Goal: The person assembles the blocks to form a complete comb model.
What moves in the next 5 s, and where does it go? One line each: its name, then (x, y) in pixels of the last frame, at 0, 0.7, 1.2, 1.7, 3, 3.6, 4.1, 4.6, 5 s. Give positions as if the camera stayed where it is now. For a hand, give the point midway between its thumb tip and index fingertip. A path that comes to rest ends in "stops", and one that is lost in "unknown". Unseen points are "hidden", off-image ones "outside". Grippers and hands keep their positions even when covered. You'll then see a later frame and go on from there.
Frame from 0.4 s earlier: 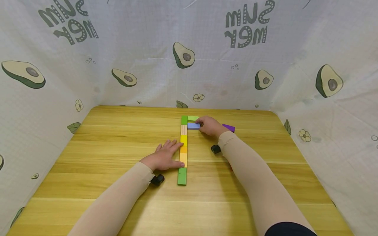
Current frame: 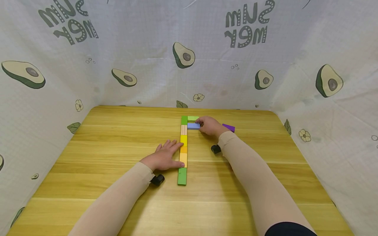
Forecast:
right hand: (204, 127) (211, 123) (230, 121) (238, 129) (239, 130) (238, 130) (239, 130) (239, 130) (236, 128)

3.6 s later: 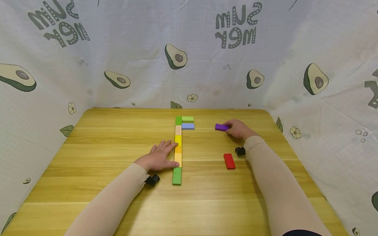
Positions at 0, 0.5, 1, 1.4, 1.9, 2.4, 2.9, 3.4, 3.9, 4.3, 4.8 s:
purple block: (221, 127) (222, 128) (222, 127) (220, 126) (203, 127) (193, 132) (190, 135) stops
right hand: (232, 129) (232, 129) (232, 129) (229, 127) (213, 129) (203, 134) (200, 136) stops

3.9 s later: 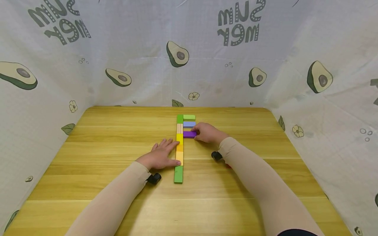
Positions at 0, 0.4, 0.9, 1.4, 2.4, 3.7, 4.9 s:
right hand: (199, 136) (199, 136) (199, 136) (199, 136) (201, 135) (240, 152) (237, 162)

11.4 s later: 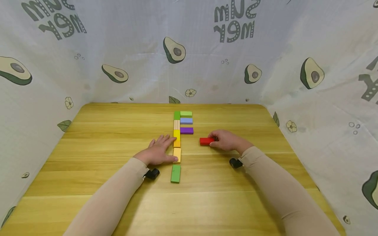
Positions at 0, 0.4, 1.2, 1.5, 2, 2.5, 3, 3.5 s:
red block: (207, 141) (201, 142) (194, 142) (192, 141) (191, 140) (189, 140) stops
right hand: (216, 143) (211, 144) (203, 143) (201, 143) (200, 142) (197, 142) stops

